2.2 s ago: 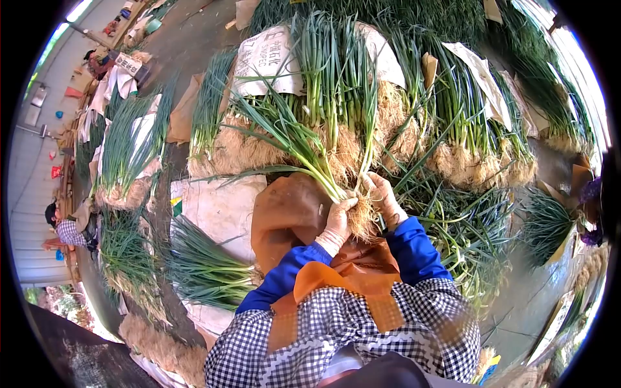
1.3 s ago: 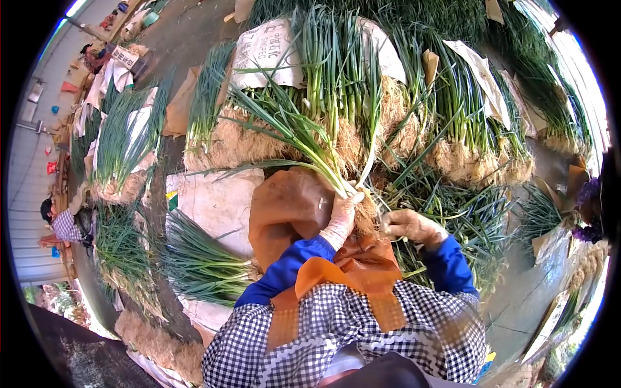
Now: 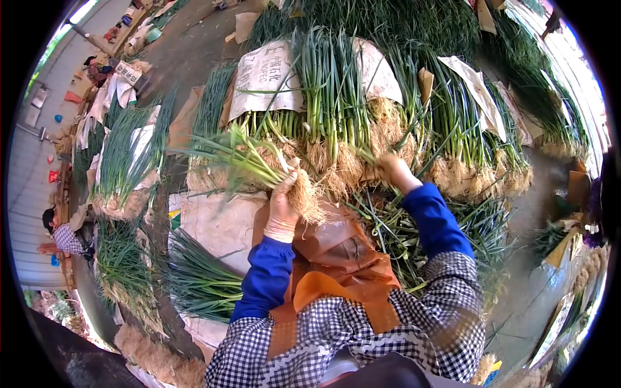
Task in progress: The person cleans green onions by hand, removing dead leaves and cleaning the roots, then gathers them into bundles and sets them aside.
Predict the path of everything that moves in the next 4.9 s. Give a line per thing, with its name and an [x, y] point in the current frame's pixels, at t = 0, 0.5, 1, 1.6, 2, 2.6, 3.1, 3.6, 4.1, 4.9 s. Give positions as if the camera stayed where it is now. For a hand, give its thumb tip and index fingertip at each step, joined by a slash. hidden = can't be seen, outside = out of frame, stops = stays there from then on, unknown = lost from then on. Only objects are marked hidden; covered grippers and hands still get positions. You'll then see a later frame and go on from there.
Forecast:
bunch of green onions: [260, 167] [274, 172] [315, 183] [314, 183] [312, 183] [314, 185] [310, 184] [310, 184] [305, 182] [305, 186]
left hand: [291, 178]/[292, 163] [313, 188]/[315, 179] [367, 220]/[367, 213] [364, 213]/[361, 207] [369, 215]/[366, 209] [360, 215]/[359, 209] [356, 219]/[359, 209] [356, 214]/[359, 206] [355, 214]/[356, 206] [352, 212]/[355, 204]
right hand: [381, 171]/[380, 168] [355, 150]/[364, 155] [376, 186]/[379, 187] [390, 232]/[398, 234] [356, 176]/[368, 176] [430, 246]/[439, 241] [374, 168]/[369, 175] [362, 180]/[356, 175] [361, 177]/[360, 177] [371, 174]/[363, 175]

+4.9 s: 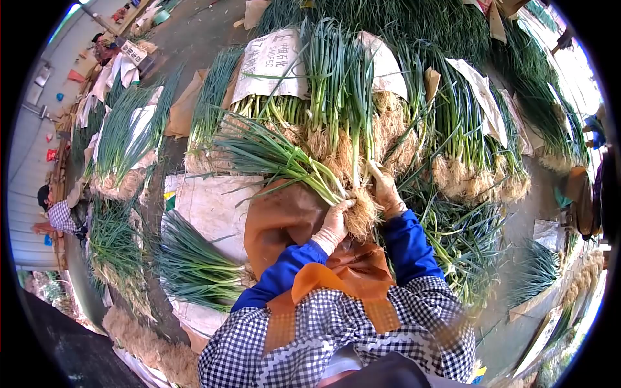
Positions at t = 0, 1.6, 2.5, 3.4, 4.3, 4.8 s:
bunch of green onions: [306, 172] [312, 171] [317, 169] [216, 120] [309, 166] [312, 165]
left hand: [351, 201]/[354, 194] [348, 207]/[355, 200] [343, 192]/[351, 186] [217, 127]/[235, 96] [360, 206]/[356, 197] [352, 207]/[354, 200]
right hand: [372, 165]/[364, 166] [415, 142]/[409, 148] [398, 161]/[393, 165] [364, 156]/[366, 156] [358, 173]/[365, 180] [388, 177]/[393, 179]

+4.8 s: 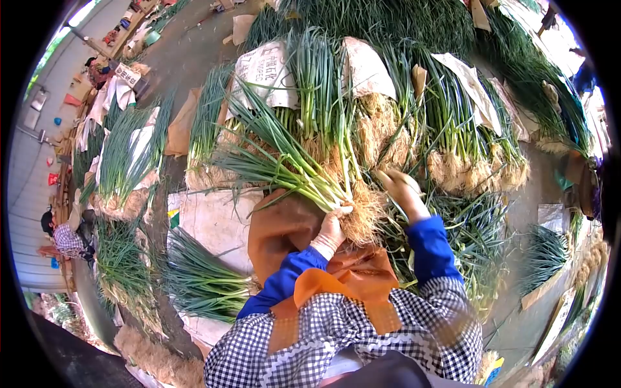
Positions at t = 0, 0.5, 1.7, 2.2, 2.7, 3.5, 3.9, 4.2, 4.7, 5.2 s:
bunch of green onions: [306, 173] [307, 173] [296, 173] [307, 175] [306, 176] [233, 162] [131, 185] [109, 199] [83, 275] [219, 286]
left hand: [348, 210]/[350, 203] [350, 205]/[353, 200] [349, 204]/[345, 198] [347, 203]/[348, 196] [339, 211]/[346, 201] [198, 205]/[216, 178] [61, 303]/[62, 241] [29, 240]/[28, 208] [79, 271]/[76, 250] [256, 278]/[256, 273]
right hand: [382, 177]/[388, 179] [358, 181]/[359, 172] [352, 165]/[358, 169] [405, 221]/[404, 228] [348, 178]/[351, 180] [345, 181]/[345, 165] [304, 129]/[300, 124] [382, 160]/[381, 159] [425, 200]/[425, 201] [442, 224]/[444, 224]

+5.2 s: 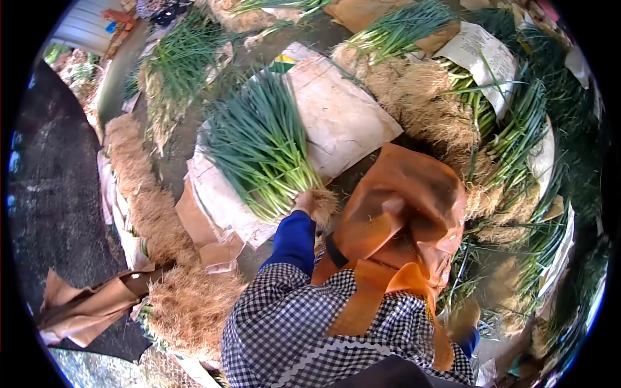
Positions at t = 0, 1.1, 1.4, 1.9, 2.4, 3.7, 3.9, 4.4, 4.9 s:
bunch of green onions: [277, 165] [285, 140] hidden hidden hidden hidden hidden hidden hidden
small bunch of green onions: hidden hidden [502, 171] [502, 221] [499, 212] [497, 208] [493, 206] [502, 212] [496, 204]
left hand: [318, 191]/[322, 187] [287, 155]/[288, 152] [359, 131]/[363, 127] [477, 249]/[479, 252] [471, 232]/[477, 242] [467, 230]/[470, 235] [465, 226]/[466, 230] [470, 225]/[474, 228] [470, 216]/[471, 223]
right hand: [467, 300]/[466, 301] [482, 229]/[484, 221] [490, 174]/[495, 177] [505, 221]/[499, 213] [474, 282]/[475, 284] [486, 232]/[485, 224] [488, 223]/[482, 222] [483, 234]/[483, 231] [462, 274]/[461, 269]

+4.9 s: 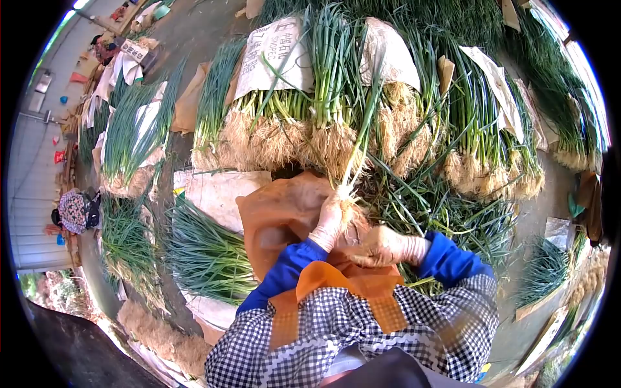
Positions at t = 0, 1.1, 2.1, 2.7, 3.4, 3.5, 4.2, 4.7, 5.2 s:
small bunch of green onions: [357, 155] [305, 147] [375, 178] [366, 172] [369, 177] [369, 175] [360, 172] [367, 175] [368, 176]
left hand: [341, 191]/[352, 192] [339, 178]/[344, 178] [388, 211]/[385, 207] [386, 211]/[386, 206] [378, 207]/[386, 203] [377, 208]/[381, 204] [369, 200]/[374, 199] [380, 207]/[377, 198] [378, 206]/[375, 198]
right hand: [364, 246]/[362, 242] [384, 142]/[382, 147] [409, 196]/[418, 197] [374, 179]/[369, 174] [403, 186]/[399, 190] [386, 164]/[381, 168] [407, 212]/[406, 214] [382, 153]/[389, 148] [406, 214]/[408, 219]

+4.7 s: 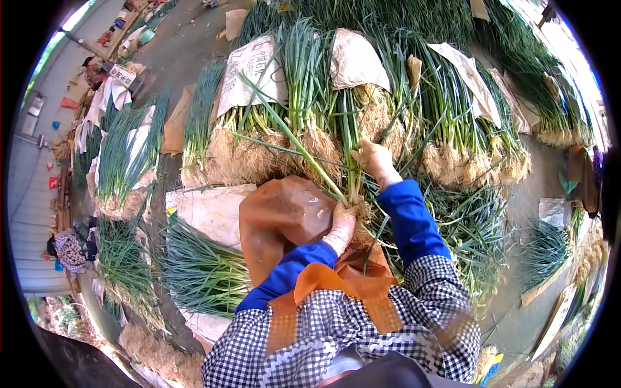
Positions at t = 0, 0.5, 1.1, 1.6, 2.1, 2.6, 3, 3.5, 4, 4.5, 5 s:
small bunch of green onions: [344, 175] [345, 176] [332, 174] [334, 176] [336, 175] [339, 176] [347, 180] [341, 179] [345, 179] [348, 182] [334, 179]
left hand: [360, 204]/[356, 196] [357, 203]/[354, 196] [337, 199]/[347, 203] [330, 195]/[341, 196] [336, 198]/[343, 200] [351, 205]/[350, 198] [359, 211]/[356, 203] [347, 207]/[350, 197] [350, 207]/[354, 205] [359, 211]/[354, 206] [340, 206]/[344, 197]
right hand: [355, 152]/[362, 146] [381, 203]/[384, 208] [342, 163]/[339, 167] [407, 198]/[409, 200] [352, 199]/[358, 203] [353, 172]/[364, 173] [363, 182]/[367, 182] [409, 213]/[410, 218] [364, 216]/[366, 215] [362, 197]/[367, 204] [379, 184]/[376, 191]

